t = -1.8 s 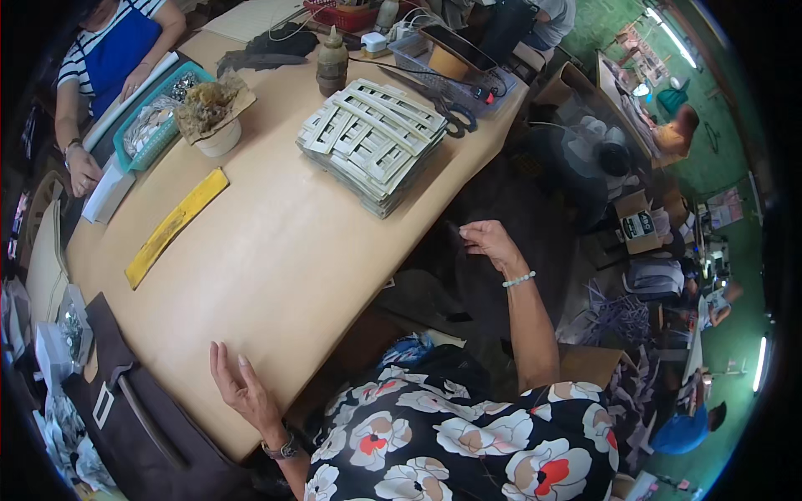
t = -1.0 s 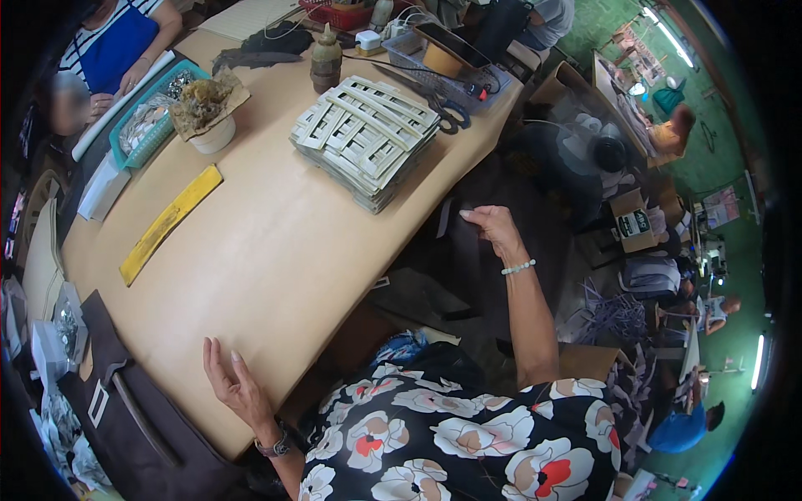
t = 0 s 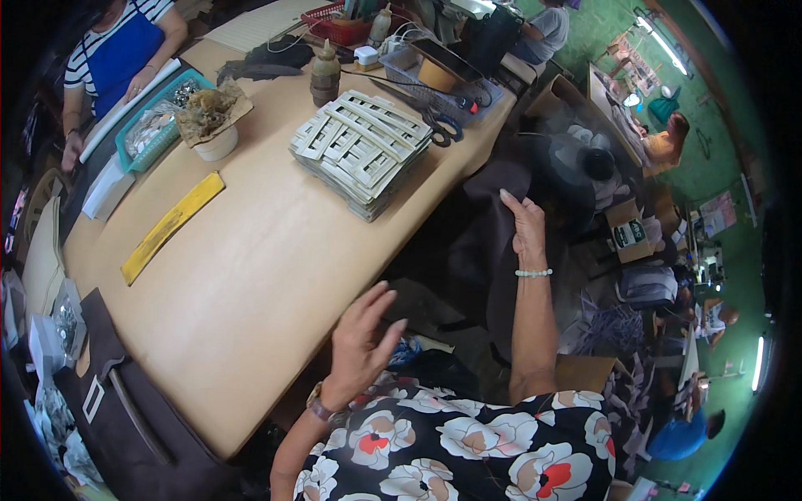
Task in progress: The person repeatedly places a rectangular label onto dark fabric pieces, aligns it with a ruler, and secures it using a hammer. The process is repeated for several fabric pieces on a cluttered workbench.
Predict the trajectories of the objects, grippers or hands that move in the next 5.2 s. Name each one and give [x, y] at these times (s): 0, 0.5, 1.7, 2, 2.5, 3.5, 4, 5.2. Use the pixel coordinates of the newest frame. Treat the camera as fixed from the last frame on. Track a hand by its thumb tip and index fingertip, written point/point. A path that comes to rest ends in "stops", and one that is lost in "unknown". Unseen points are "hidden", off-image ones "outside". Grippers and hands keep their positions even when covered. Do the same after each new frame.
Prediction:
dark brown fabric piece: [494, 238] [391, 199] [250, 300] [242, 308] [267, 325] stops
left hand: [401, 325]/[392, 294] [329, 306]/[317, 279] [309, 345]/[264, 314] [318, 349]/[273, 323] [317, 348]/[275, 324] stops
right hand: [507, 190]/[502, 195] [193, 209]/[189, 213] [313, 275]/[315, 231] [207, 214]/[194, 220] [202, 203]/[183, 219] [208, 141]/[209, 105] [224, 141]/[212, 115] [181, 236]/[175, 207]

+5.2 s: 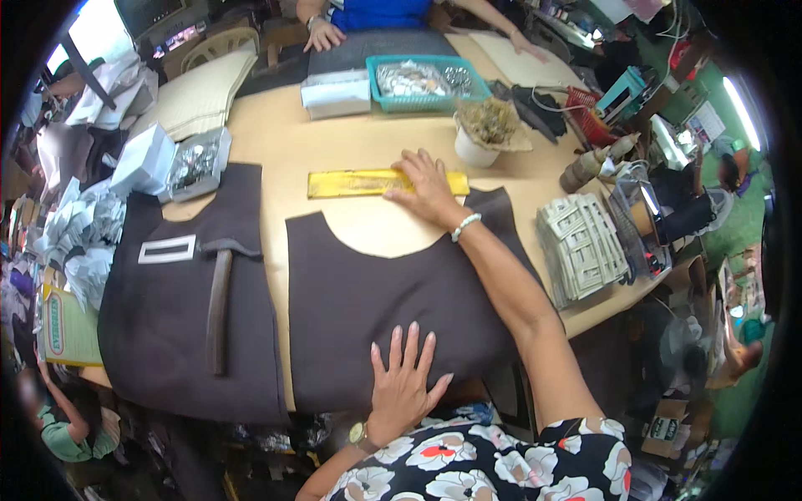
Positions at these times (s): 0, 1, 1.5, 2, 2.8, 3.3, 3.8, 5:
yellow ruler: [383, 183] [408, 294] [409, 272] stops
left hand: [447, 380]/[430, 339] [337, 341]/[318, 314] [344, 318]/[332, 296] stops
right hand: [387, 196]/[397, 167] [488, 286]/[494, 258] [491, 286]/[489, 264] stops

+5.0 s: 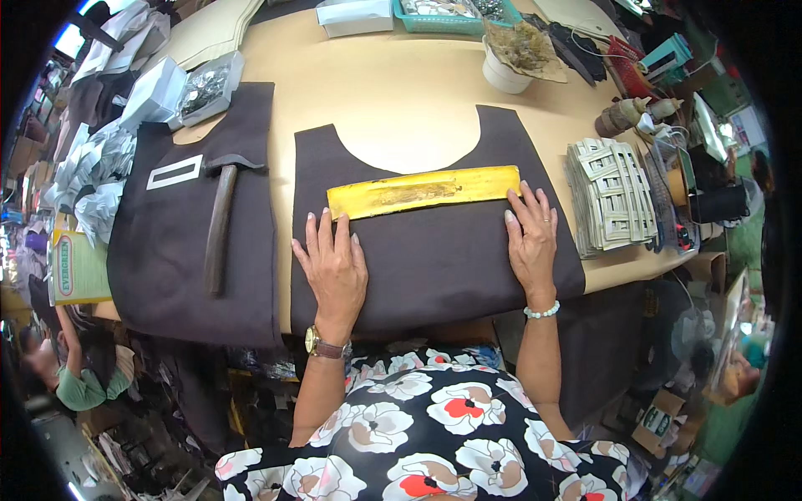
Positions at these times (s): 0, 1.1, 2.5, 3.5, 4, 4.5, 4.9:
white rectangular slotted label: hidden [631, 188] [442, 225] [437, 227] [432, 226] [432, 221] [441, 212]
left hand: [350, 239]/[342, 215] [365, 225]/[375, 192] [361, 201]/[371, 195] [373, 230]/[371, 198] [370, 230]/[369, 198] [374, 231]/[379, 220] [361, 246]/[379, 225]
right hand: [508, 215]/[509, 192] [629, 215]/[633, 209] [496, 217]/[510, 185] [495, 219]/[515, 190] [491, 221]/[513, 195] [490, 225]/[484, 214] [388, 244]/[385, 215]

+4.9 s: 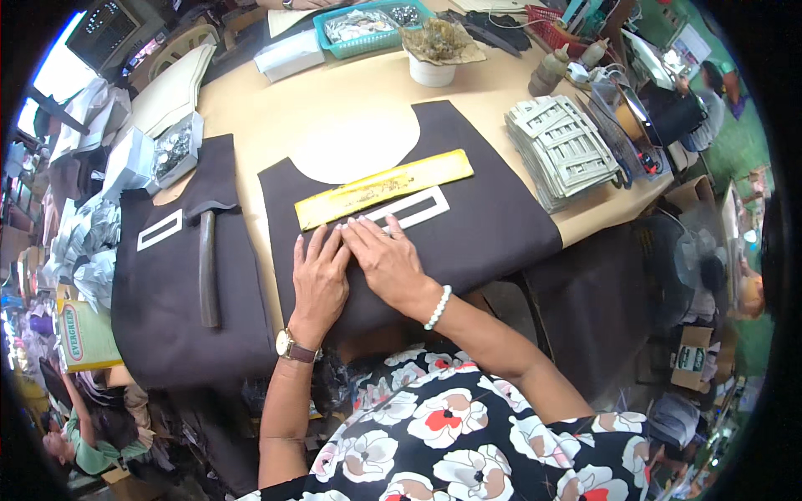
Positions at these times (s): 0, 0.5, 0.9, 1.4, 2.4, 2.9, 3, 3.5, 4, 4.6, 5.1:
dark brown fabric piece: [432, 244] [432, 244] [432, 244] [432, 244] [326, 307] hidden [129, 396] [195, 322] [182, 290] [194, 281] [184, 280]
yellow ruler: [385, 187] [385, 187] [385, 187] [379, 183] [345, 102] stops
white rectangular slotted label: [403, 212] [391, 213] [392, 216] [390, 214] [307, 278] hidden [25, 351] [160, 253] [158, 231] stops
hammer: [208, 263] [208, 263] [208, 263] [208, 263] [208, 263] hidden hidden hidden hidden hidden [264, 203]
left hand: [337, 261]/[349, 238] [324, 266]/[351, 237] [330, 270]/[353, 245] [309, 273]/[301, 251] [223, 367]/[193, 348] unknown
right hand: [360, 252]/[350, 226] [448, 197]/[438, 180] [410, 248]/[402, 228] [451, 171]/[446, 156] [450, 171]/[455, 166] unknown

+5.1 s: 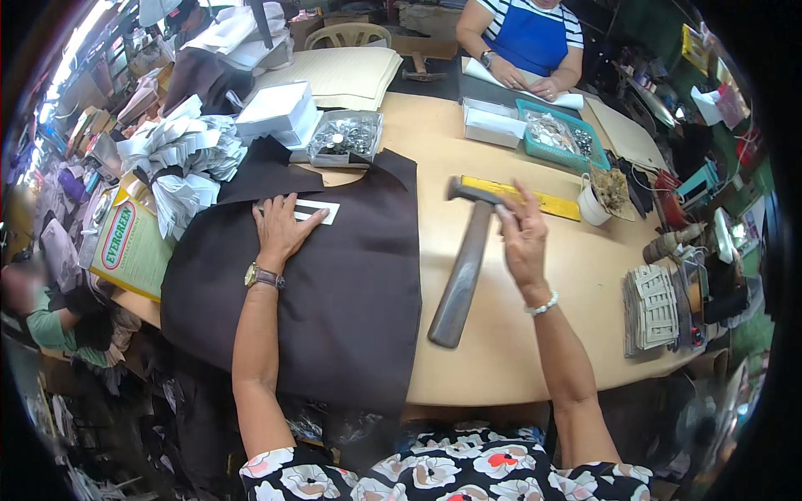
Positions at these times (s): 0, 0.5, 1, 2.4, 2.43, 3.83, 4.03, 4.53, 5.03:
dark brown fabric piece: hidden hidden hidden [590, 428] [589, 429] [604, 428] [607, 425] [638, 441] [625, 433]
hammer: [466, 263] [368, 316] [349, 301] stops
left hand: [322, 214]/[292, 198] [319, 210]/[292, 196] [525, 265]/[529, 258] [657, 491]/[656, 490] [655, 471]/[654, 469] [588, 397]/[573, 395] [593, 402]/[573, 409] [634, 408]/[623, 407] [630, 414]/[625, 393]
right hand: [495, 213]/[507, 182] [407, 276]/[408, 243] [472, 392]/[476, 367] [620, 389]/[628, 385] [622, 393]/[629, 389] [638, 405]/[640, 400] [638, 404]/[640, 399] [620, 417]/[627, 416] [636, 415]/[632, 415]

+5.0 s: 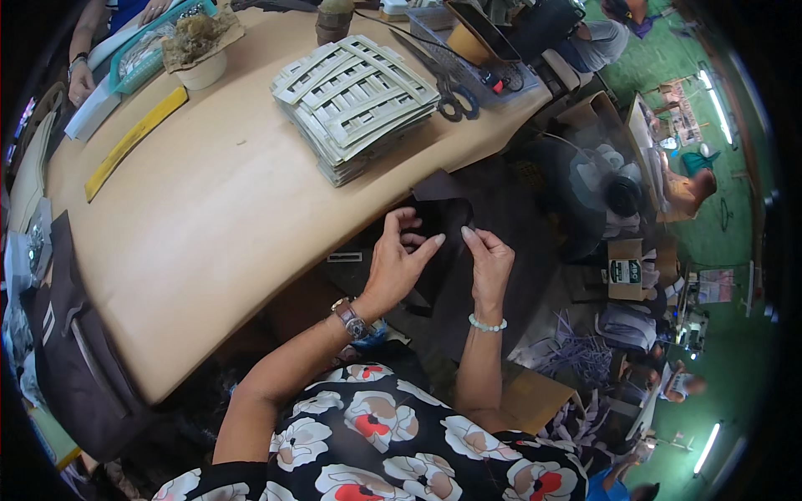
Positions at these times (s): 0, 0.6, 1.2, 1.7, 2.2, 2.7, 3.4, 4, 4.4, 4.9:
dark brown fabric piece: [464, 263] [471, 250] [502, 257] [445, 264] [452, 273] [435, 291] [415, 288] [169, 272] [181, 262] [195, 269]
left hand: [443, 239]/[420, 213] [446, 282]/[429, 247] [432, 270]/[402, 232] [390, 250]/[379, 260] [408, 289]/[405, 284] [361, 288]/[362, 286] [332, 311]/[327, 284] [90, 289]/[58, 280] [99, 277]/[65, 267] [220, 369]/[174, 330]
right hand: [465, 230]/[463, 231] [502, 217]/[489, 230] [440, 252]/[439, 249] [462, 224]/[482, 211] [506, 226]/[514, 219] [462, 187]/[471, 180] [507, 211]/[511, 209] [266, 154]/[283, 106] [256, 135]/[264, 95] [238, 222]/[248, 168]

